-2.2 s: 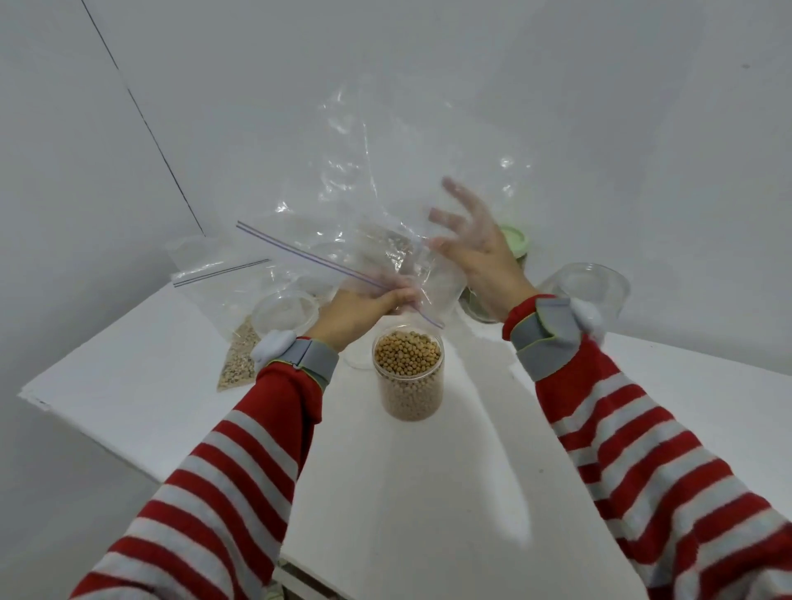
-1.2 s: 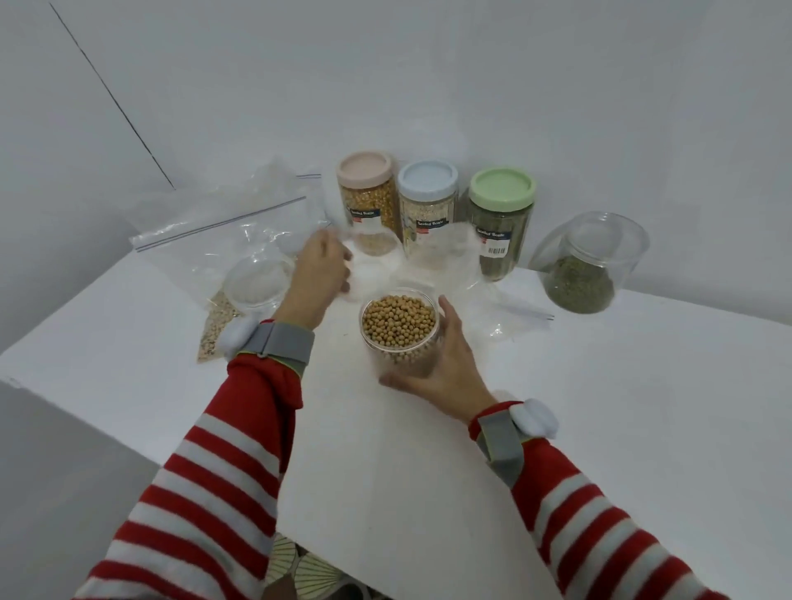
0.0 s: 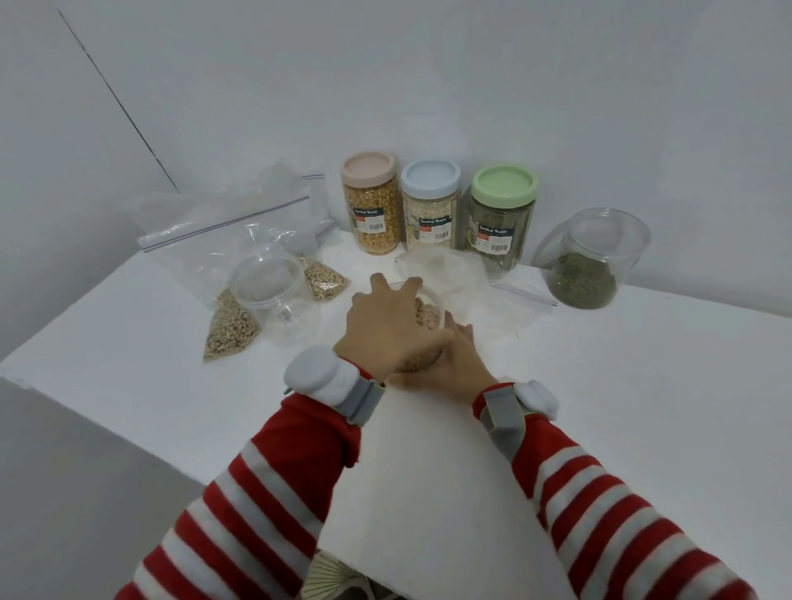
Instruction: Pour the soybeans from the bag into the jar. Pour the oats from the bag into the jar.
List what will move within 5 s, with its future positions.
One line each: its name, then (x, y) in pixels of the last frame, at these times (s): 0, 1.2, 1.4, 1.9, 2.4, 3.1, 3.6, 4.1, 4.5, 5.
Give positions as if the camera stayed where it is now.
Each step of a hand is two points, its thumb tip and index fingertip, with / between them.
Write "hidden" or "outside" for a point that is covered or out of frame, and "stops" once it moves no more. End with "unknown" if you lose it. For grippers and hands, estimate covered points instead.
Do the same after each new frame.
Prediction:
empty clear zip bag: (464, 282) (464, 282) (464, 282) (511, 268) (419, 208) (225, 126) (304, 205) (283, 200) (265, 194) (265, 194)
clear jar of soybeans: (418, 336) (564, 260) (566, 256) (563, 266) stops
clear soybean jar lid: (408, 307) (584, 227) (577, 235) stops
clear container of green grains: (593, 259) (673, 275) (716, 288) (712, 303) stops
clear jar for oats: (276, 294) (276, 294) (276, 294) (276, 294) (276, 294) (276, 294) (276, 294) (276, 290) (314, 307) (340, 315)
clear oat jar lid: (266, 278) (266, 278) (266, 278) (266, 278) (266, 278) (266, 278) (266, 278) (266, 278) (298, 294) (319, 301)
left hand: (458, 331)/(424, 280) (613, 262)/(571, 227) (583, 267)/(547, 227) (492, 240)/(482, 243) (417, 160)/(418, 160) (234, 123)/(226, 103) (297, 210)/(303, 205) (287, 198)/(277, 204) (302, 332)/(334, 296) (316, 332)/(324, 264)
right hand: (393, 375)/(417, 314) (666, 269)/(742, 247) (703, 279)/(786, 261) (569, 281)/(640, 225) (380, 254)/(396, 196) (284, 176)/(296, 171) (327, 254)/(310, 234) (248, 322)/(285, 251) (282, 338)/(298, 271) (306, 351)/(331, 286)

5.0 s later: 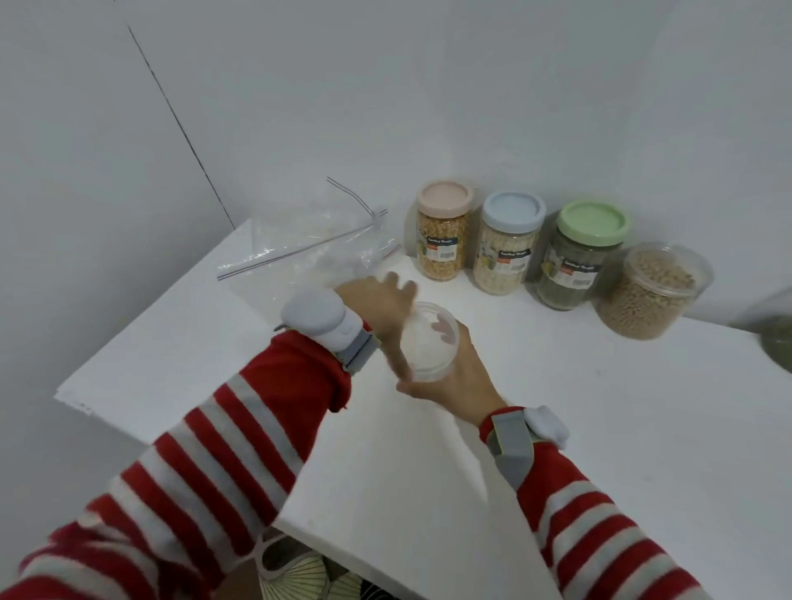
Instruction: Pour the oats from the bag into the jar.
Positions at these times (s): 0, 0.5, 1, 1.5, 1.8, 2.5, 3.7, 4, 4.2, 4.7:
clear jar for oats: (428, 346) (463, 325) stops
clear oat jar lid: (424, 336) (396, 331) (393, 348) (389, 363) stops
zip bag of oats: (316, 278) (316, 278) (316, 278) (269, 254) (198, 229) (253, 275) (264, 295) (275, 304) (275, 292) (268, 132)
left hand: (417, 367)/(413, 294) (428, 345)/(378, 311) (273, 261)/(235, 231) (235, 126)/(232, 168) (163, 59)/(167, 94) (304, 315)/(314, 319) (290, 357)/(283, 356) (266, 239)/(248, 272) (242, 227)/(250, 238) outside
right hand: (398, 384)/(422, 318) (438, 361)/(498, 296) (324, 316)/(325, 292) (254, 158)/(250, 175) (192, 74)/(172, 93) (292, 308)/(302, 304) (302, 354)/(300, 353) (322, 335)/(315, 334) (337, 342)/(329, 340) (372, 204)/(340, 232)

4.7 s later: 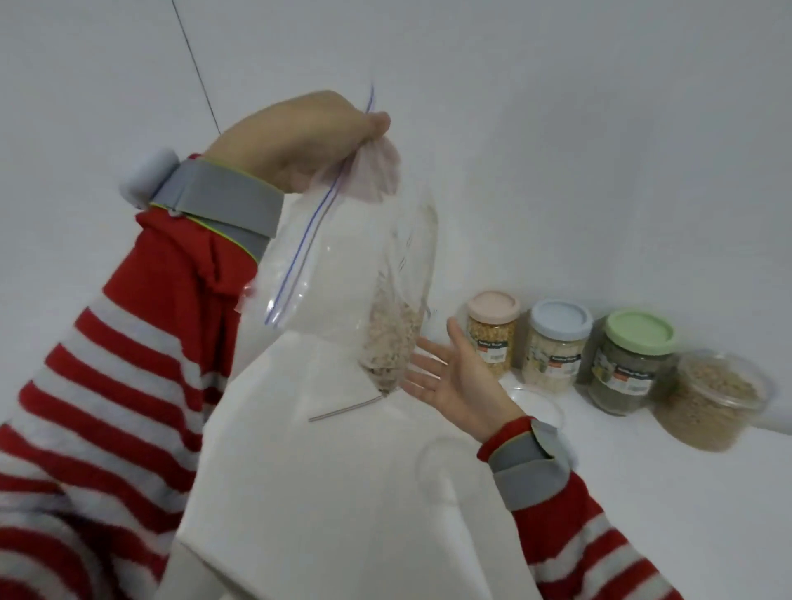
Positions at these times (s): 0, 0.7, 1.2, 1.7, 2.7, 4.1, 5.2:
zip bag of oats: (365, 266) (729, 396) (686, 479) (670, 474) (690, 331) (611, 334) (600, 330)
left hand: (384, 121)/(394, 167) (671, 299)/(684, 321) (630, 423)/(638, 434) (607, 484)/(592, 458) (558, 367)/(539, 370) (517, 390)/(514, 383) (520, 387)/(512, 385)
right hand: (444, 319)/(410, 341) outside (774, 442)/(763, 436) (726, 454)/(691, 445) outside (708, 245)/(687, 250) (702, 216)/(687, 257)

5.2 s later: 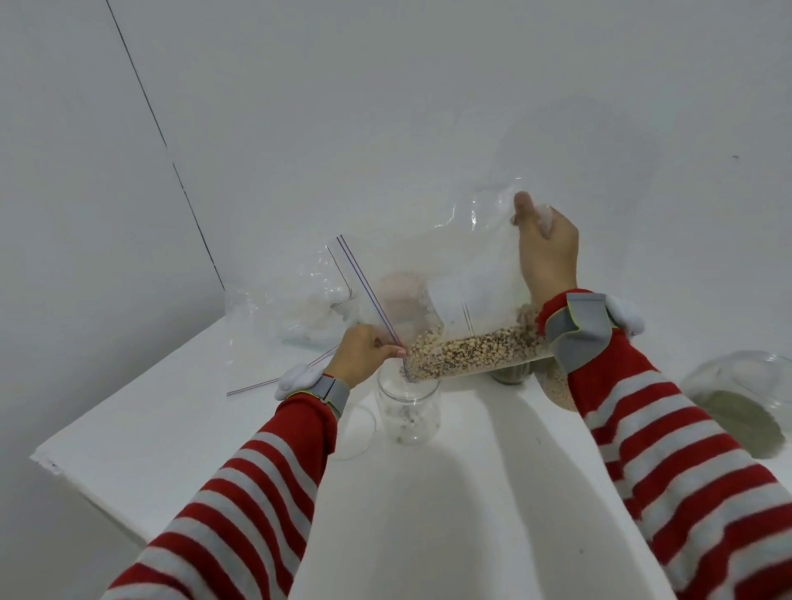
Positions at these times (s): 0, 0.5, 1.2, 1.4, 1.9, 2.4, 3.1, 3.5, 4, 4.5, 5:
right hand: (519, 193)/(515, 230) (541, 185)/(522, 199) (528, 191)/(519, 210) (531, 184)/(522, 204) (540, 181)/(531, 201) (542, 178)/(532, 198) stops

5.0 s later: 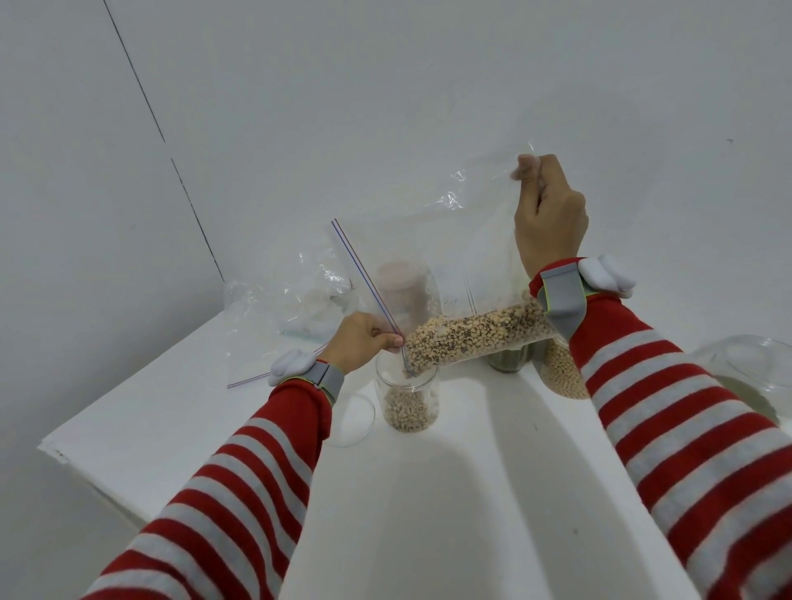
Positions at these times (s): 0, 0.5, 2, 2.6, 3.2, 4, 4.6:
right hand: (532, 162)/(523, 179) (528, 152)/(515, 171) (522, 153)/(512, 172) (521, 154)/(511, 172) (522, 151)/(513, 172) stops

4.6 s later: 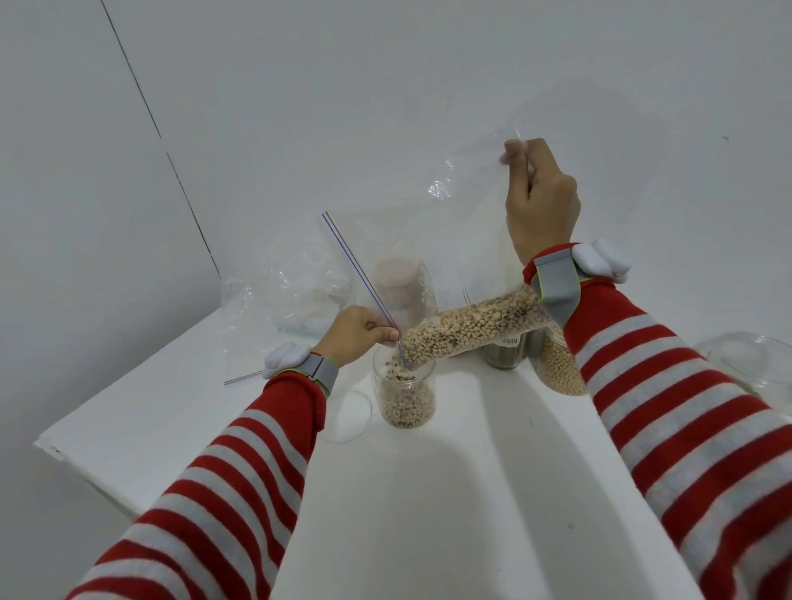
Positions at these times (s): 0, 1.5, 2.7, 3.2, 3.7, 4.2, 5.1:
right hand: (521, 144)/(512, 165) (519, 143)/(510, 163) (521, 140)/(512, 160) (528, 137)/(515, 155) (522, 135)/(513, 154) (515, 134)/(509, 153) (506, 130)/(501, 148)

